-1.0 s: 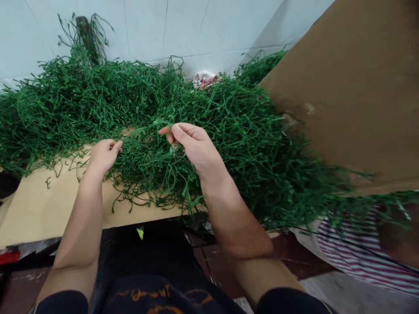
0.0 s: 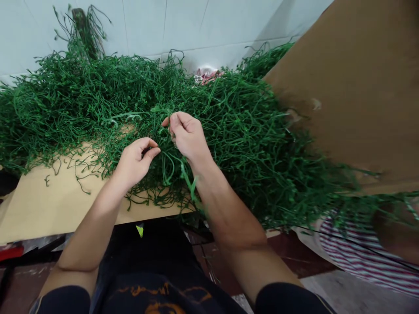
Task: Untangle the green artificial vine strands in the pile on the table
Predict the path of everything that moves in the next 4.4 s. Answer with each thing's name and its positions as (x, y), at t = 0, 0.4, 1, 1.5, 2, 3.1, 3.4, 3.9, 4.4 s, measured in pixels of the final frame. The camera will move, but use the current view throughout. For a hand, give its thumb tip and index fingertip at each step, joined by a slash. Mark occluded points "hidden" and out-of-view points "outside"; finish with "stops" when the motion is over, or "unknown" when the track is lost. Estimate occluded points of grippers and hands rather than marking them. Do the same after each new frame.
bunch of green artificial vine strands: (168, 127) (161, 128) (148, 136) (151, 124) (167, 108) (185, 99) (190, 96) (172, 112) (205, 91)
left hand: (156, 150)/(155, 152) (139, 141)/(138, 146) (135, 145)/(136, 155) (144, 183)/(146, 196) (128, 153)/(129, 148) (146, 170)/(139, 187) (139, 154)/(137, 155) (153, 133)/(154, 148) (154, 170)/(150, 187)
right hand: (171, 110)/(167, 128) (165, 117)/(165, 131) (151, 141)/(149, 144) (160, 116)/(160, 116) (162, 98)/(169, 111) unknown

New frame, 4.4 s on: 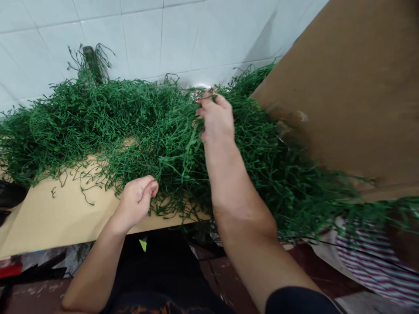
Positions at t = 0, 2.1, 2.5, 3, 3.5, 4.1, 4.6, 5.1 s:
bunch of green artificial vine strands: (199, 109) hidden (175, 109) (139, 142) (142, 140) (147, 136) (145, 135) (157, 119)
left hand: (155, 180)/(151, 197) (115, 162)/(118, 176) (116, 161)/(118, 176) (137, 160)/(142, 174) (137, 159)/(139, 172) (145, 166)/(146, 179) (142, 164)/(139, 182) (141, 180)/(140, 197)

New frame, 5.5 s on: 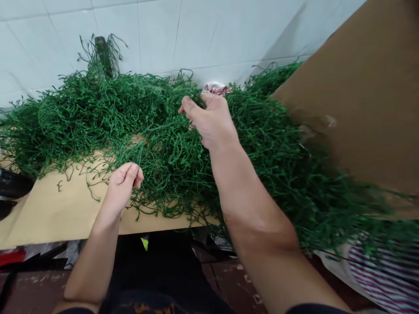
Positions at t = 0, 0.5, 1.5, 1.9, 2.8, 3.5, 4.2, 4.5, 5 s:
bunch of green artificial vine strands: (183, 101) (154, 133) (175, 121) (155, 137) (163, 145) (179, 144) (182, 141) (175, 144) (188, 145)
left hand: (140, 163)/(142, 179) (151, 163)/(151, 162) (137, 165)/(139, 164) (97, 137)/(105, 131) (161, 144)/(162, 144) (104, 115)/(102, 110) (116, 129)/(131, 125) (177, 138)/(176, 133) (112, 114)/(112, 119)
right hand: (178, 95)/(180, 112) (147, 137)/(157, 144) (167, 111)/(174, 132) (157, 141)/(170, 148) (158, 153)/(166, 157) (185, 118)/(171, 147) (190, 113)/(173, 137) (174, 123)/(170, 141) (190, 118)/(185, 140)

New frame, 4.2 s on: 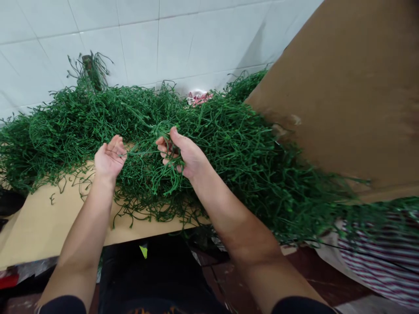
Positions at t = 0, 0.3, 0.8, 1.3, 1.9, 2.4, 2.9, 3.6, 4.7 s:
bunch of green artificial vine strands: (167, 148) (161, 151) (172, 151) (166, 135) (178, 121) (207, 87) (163, 124) (203, 87) (189, 95)
left hand: (107, 140)/(121, 135) (160, 146)/(161, 141) (101, 126)/(102, 131) (136, 143)/(137, 140) (155, 168)/(156, 177) (163, 199)/(164, 207) (159, 158)/(161, 160) (158, 193)/(158, 209) (131, 159)/(125, 148)
right hand: (170, 123)/(158, 144) (158, 133)/(156, 149) (171, 127)/(170, 147) (166, 131)/(163, 138) (185, 106)/(178, 128) (201, 82)/(196, 101) (165, 96)/(161, 116) (201, 68)/(195, 96) (196, 75)/(180, 96)

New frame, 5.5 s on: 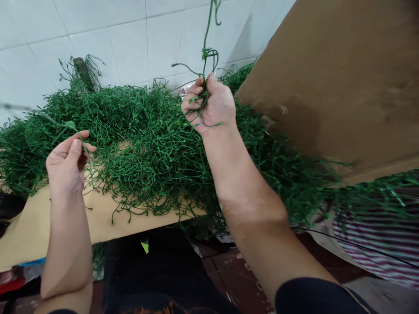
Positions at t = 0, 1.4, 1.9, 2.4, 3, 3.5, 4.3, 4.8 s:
bunch of green artificial vine strands: (204, 78) (158, 107) (135, 125) (153, 118) (141, 119) (192, 80) (150, 109) (170, 83)
right hand: (207, 57)/(201, 87) (158, 98)/(150, 105) (135, 121)/(128, 122) (156, 113)/(156, 120) (141, 111)/(141, 114) (186, 79)/(186, 89) (151, 103)/(149, 109) (176, 77)/(175, 89)

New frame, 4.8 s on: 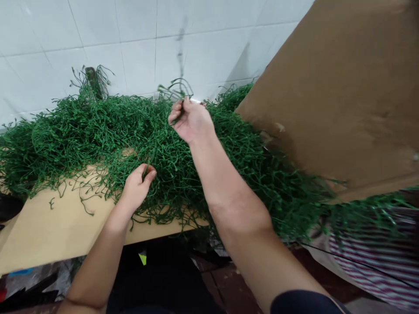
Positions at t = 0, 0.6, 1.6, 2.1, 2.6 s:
bunch of green artificial vine strands: (179, 98) (150, 128) (141, 142) (150, 155) (155, 139)
left hand: (156, 175)/(156, 179) (146, 147)/(149, 152) (136, 145)/(135, 135) (104, 125)/(109, 134) (108, 165)/(110, 162)
right hand: (185, 93)/(184, 103) (147, 131)/(149, 131) (143, 147)/(153, 155) (150, 152)/(150, 160) (159, 136)/(162, 138)

